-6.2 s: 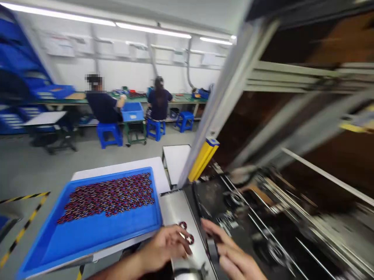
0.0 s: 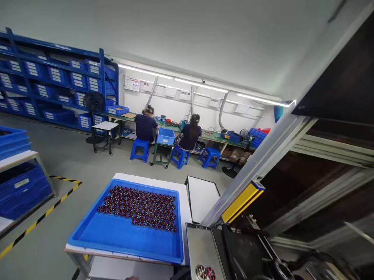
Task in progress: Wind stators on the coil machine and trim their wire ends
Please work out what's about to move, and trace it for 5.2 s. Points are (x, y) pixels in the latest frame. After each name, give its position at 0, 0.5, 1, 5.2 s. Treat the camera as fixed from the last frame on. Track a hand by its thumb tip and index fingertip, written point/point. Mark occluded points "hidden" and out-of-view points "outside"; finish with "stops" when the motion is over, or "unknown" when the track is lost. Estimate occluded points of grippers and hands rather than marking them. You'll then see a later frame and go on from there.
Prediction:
left hand: (161, 269)/(158, 272) outside outside unknown

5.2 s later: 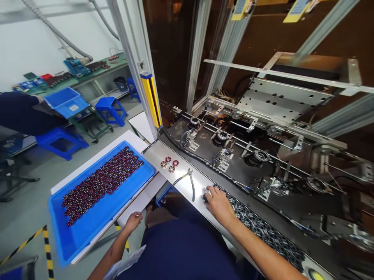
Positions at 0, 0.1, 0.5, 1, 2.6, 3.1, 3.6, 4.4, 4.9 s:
dark unwound stator: (206, 197) (202, 195) (185, 182) (181, 183) (250, 156) (255, 155) (263, 154) stops
right hand: (208, 197)/(205, 196) (205, 197)/(201, 197) (186, 190)/(182, 184) (189, 190)/(184, 186) (256, 155)/(257, 157) unknown

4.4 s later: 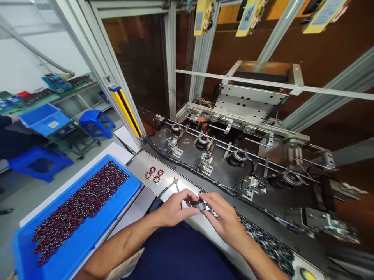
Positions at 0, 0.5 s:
dark unwound stator: (199, 205) (189, 201)
left hand: (198, 210)/(196, 202) (190, 208)/(191, 193)

